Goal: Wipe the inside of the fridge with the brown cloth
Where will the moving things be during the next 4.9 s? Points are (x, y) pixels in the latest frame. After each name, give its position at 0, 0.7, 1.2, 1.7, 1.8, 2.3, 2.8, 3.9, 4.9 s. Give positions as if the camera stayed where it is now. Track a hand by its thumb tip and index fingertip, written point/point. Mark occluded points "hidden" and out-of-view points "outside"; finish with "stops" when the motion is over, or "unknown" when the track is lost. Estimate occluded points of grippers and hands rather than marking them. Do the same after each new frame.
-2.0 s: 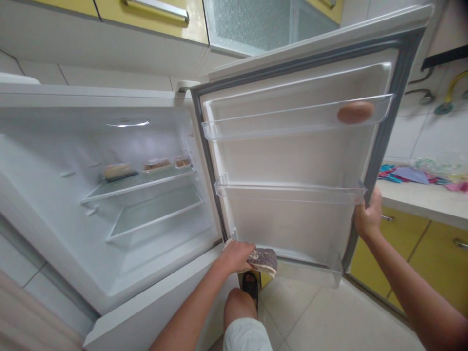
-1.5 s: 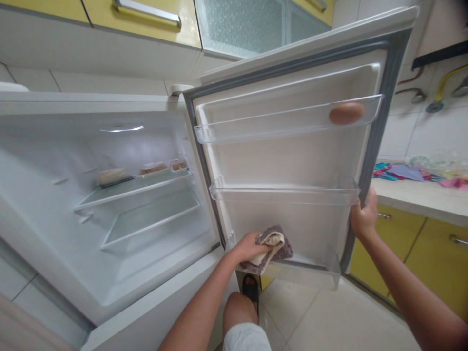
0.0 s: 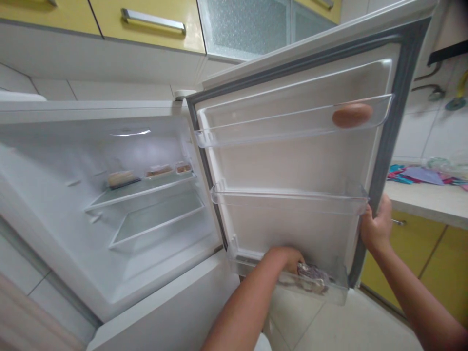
brown cloth: (306, 277) (266, 254) (313, 227) (324, 269) (321, 273) (319, 243) (273, 220) (258, 260) (253, 216)
left hand: (298, 284)/(301, 279) (263, 248)/(266, 248) (321, 236)/(325, 225) (321, 279)/(320, 271) (319, 282)/(317, 274) (313, 240)/(314, 237) (268, 219)/(274, 213) (255, 261)/(257, 258) (248, 213)/(253, 207)

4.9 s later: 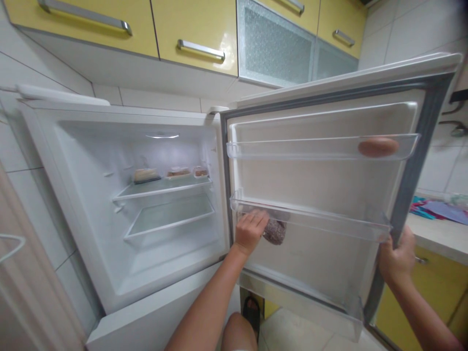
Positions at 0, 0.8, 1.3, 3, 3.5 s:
brown cloth: (268, 227) (293, 274) (273, 259) outside (244, 289)
left hand: (263, 223)/(268, 218) (286, 279)/(294, 272) (252, 265)/(268, 250) (388, 341)/(411, 345) (237, 281)/(246, 276)

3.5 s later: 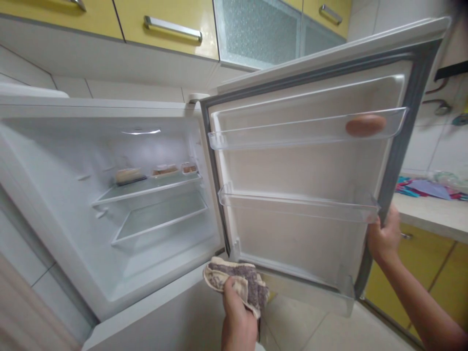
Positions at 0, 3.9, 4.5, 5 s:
brown cloth: (238, 283) (361, 261) (228, 163) (285, 171)
left hand: (230, 275)/(240, 269) (331, 231)/(377, 231) (237, 164)/(223, 153) (295, 174)/(275, 161)

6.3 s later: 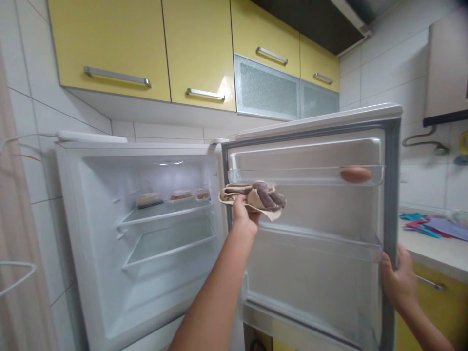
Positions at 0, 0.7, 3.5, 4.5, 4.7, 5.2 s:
brown cloth: (254, 199) (243, 182) (175, 314) (190, 282) (196, 279) (201, 280)
left hand: (250, 194)/(252, 195) (253, 198)/(253, 173) (162, 306)/(182, 298) (205, 277)/(204, 269) (203, 274)/(207, 269) (141, 339)/(143, 325)
right hand: (380, 253)/(396, 243) (379, 250)/(393, 241) (185, 298)/(186, 289) (208, 274)/(199, 276) (207, 273)/(207, 272) (186, 295)/(188, 286)

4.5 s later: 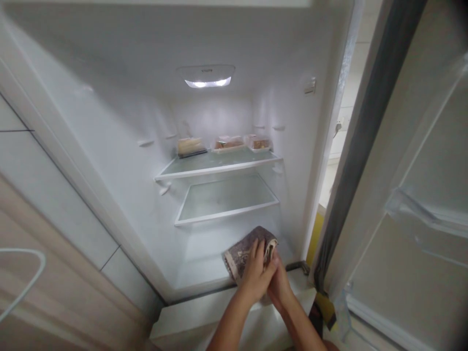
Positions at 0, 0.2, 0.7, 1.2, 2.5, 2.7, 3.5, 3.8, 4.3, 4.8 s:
brown cloth: (249, 253) (257, 254) (260, 250) (259, 251) (263, 246) (261, 246) (207, 246) (211, 236) (206, 247) (243, 257)
left hand: (272, 256)/(266, 241) (271, 254)/(271, 244) (201, 294)/(201, 279) (196, 302)/(201, 282) (190, 306)/(199, 283) (191, 306)/(198, 283) (171, 263)/(148, 261) (171, 263)/(158, 265) (171, 262)/(158, 263) (170, 261)/(153, 259)
right hand: (274, 251)/(258, 245) (275, 252)/(268, 243) (245, 266)/(245, 252) (240, 258)/(245, 243) (248, 251)/(254, 238) (246, 252)/(251, 238) (188, 255)/(197, 239) (197, 240)/(204, 227) (186, 260)/(193, 245) (226, 266)/(233, 249)

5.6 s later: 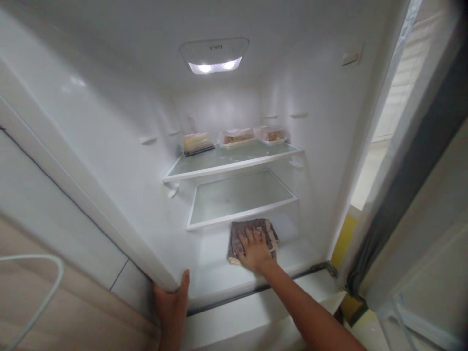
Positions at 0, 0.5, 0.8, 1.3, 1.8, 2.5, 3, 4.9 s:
brown cloth: (252, 241) (225, 261) (290, 247) (271, 221) (226, 224) (242, 211) (263, 208) hidden
right hand: (236, 252)/(240, 235) (207, 278)/(212, 257) (272, 255)/(274, 241) (257, 225)/(260, 214) (213, 231)/(215, 221) (232, 219)/(235, 211) (251, 215)/(257, 207) unknown

